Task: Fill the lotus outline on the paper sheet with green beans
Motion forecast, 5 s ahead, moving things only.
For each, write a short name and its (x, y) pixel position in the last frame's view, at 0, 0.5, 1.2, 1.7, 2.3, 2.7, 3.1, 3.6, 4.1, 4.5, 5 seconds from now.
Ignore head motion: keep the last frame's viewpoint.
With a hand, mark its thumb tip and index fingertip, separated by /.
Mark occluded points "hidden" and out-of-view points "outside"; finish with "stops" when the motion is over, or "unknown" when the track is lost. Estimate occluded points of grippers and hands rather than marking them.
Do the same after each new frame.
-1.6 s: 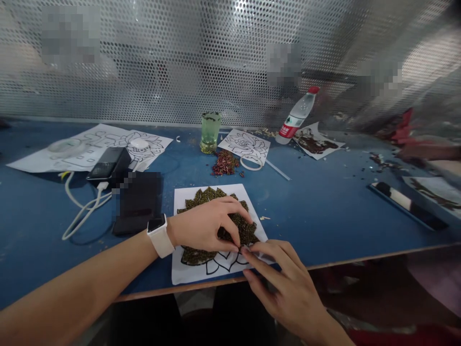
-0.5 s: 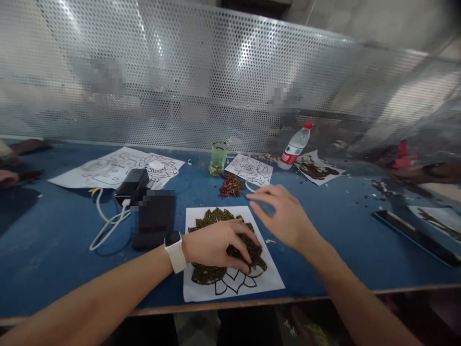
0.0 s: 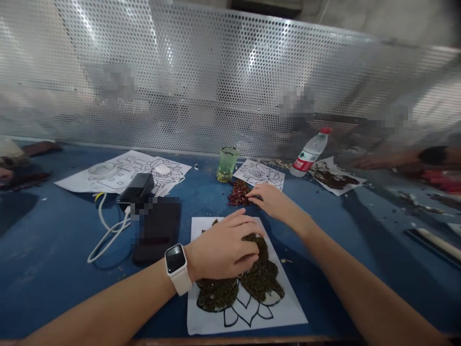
right hand: (250, 197)/(245, 200) (248, 191)/(244, 193) (245, 189)/(245, 183) (251, 189)/(253, 183) unknown

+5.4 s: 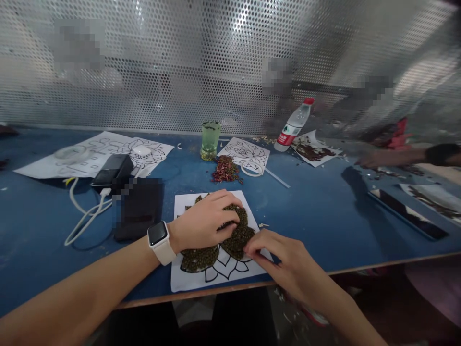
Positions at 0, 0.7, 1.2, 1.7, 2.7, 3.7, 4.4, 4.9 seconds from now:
left hand: (236, 224)/(237, 227) (236, 224)/(237, 227) (240, 240)/(241, 235) (239, 244)/(242, 241) (232, 245)/(242, 261) (231, 249)/(248, 260) (230, 286)/(260, 227) (246, 281)/(259, 219)
right hand: (252, 250)/(250, 258) (274, 255)/(250, 258) (271, 255)/(248, 256) (267, 258)/(245, 255) (256, 253)/(248, 246) (265, 248)/(255, 248) (234, 176)/(230, 176) (234, 174)/(231, 176)

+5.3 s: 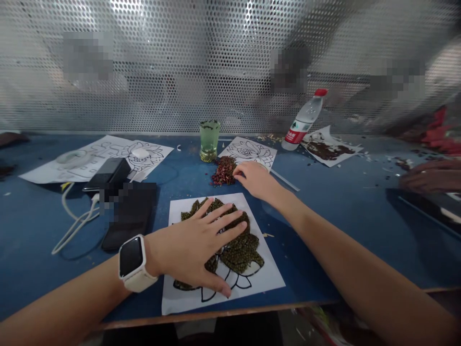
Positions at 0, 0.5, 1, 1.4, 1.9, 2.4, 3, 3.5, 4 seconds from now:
lotus outline sheet with green beans: (217, 247) (213, 236) stops
left hand: (233, 300)/(253, 224) (231, 283)/(244, 213) (233, 298)/(251, 220) (229, 287)/(243, 214) (232, 288)/(245, 215) (234, 287)/(245, 215) (252, 265)/(247, 215) (251, 263)/(246, 217) (251, 263)/(247, 213)
right hand: (237, 175)/(233, 180) (236, 175)/(233, 180) (235, 170)/(232, 176) (235, 171)/(233, 174) (241, 250)/(242, 262) (240, 259)/(239, 268) (244, 232)/(242, 237) stops

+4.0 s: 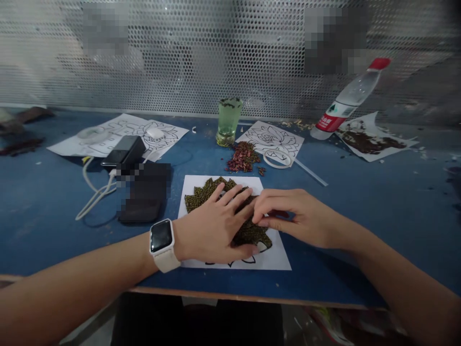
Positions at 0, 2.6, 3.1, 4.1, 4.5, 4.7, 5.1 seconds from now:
left hand: (265, 252)/(263, 201) outside (101, 280)/(109, 246) (3, 305)/(94, 261) (5, 317)/(92, 276) outside/(70, 312) outside
right hand: (258, 219)/(256, 225) (217, 289)/(210, 290) (289, 260)/(285, 255) (290, 257)/(286, 252) (291, 257)/(287, 252) (290, 255)/(286, 252) (288, 254)/(285, 249)

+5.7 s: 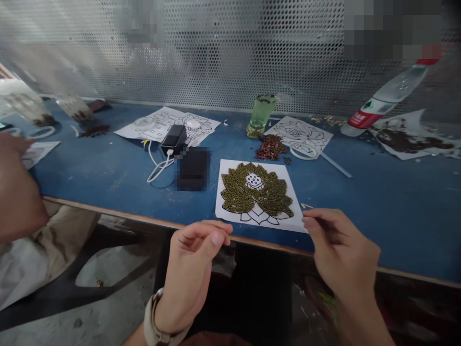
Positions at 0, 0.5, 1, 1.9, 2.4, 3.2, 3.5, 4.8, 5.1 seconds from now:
left hand: (225, 228)/(222, 236) (238, 227)/(239, 228) (255, 234)/(251, 252) (331, 273)/(320, 256) (314, 272)/(312, 255) (304, 268)/(302, 252) (304, 272)/(303, 254) (297, 267)/(297, 254) (294, 267)/(302, 256)
right hand: (307, 217)/(302, 215) (304, 213)/(299, 213) (299, 213)/(294, 213) (291, 208)/(278, 210) (293, 215)/(281, 213) (292, 215)/(280, 213) (296, 212)/(285, 214) (292, 215)/(281, 215) (288, 214)/(277, 215)

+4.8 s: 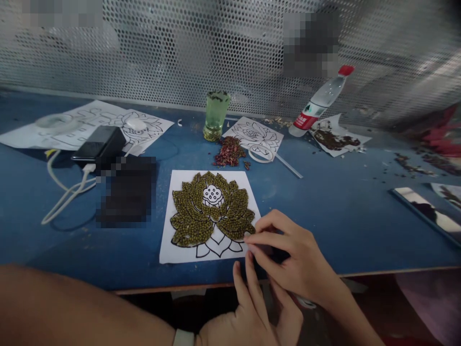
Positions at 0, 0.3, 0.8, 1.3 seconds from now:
right hand: (254, 241)/(243, 244) (251, 241)/(239, 244) (255, 244)/(239, 244) (260, 238)/(248, 235)

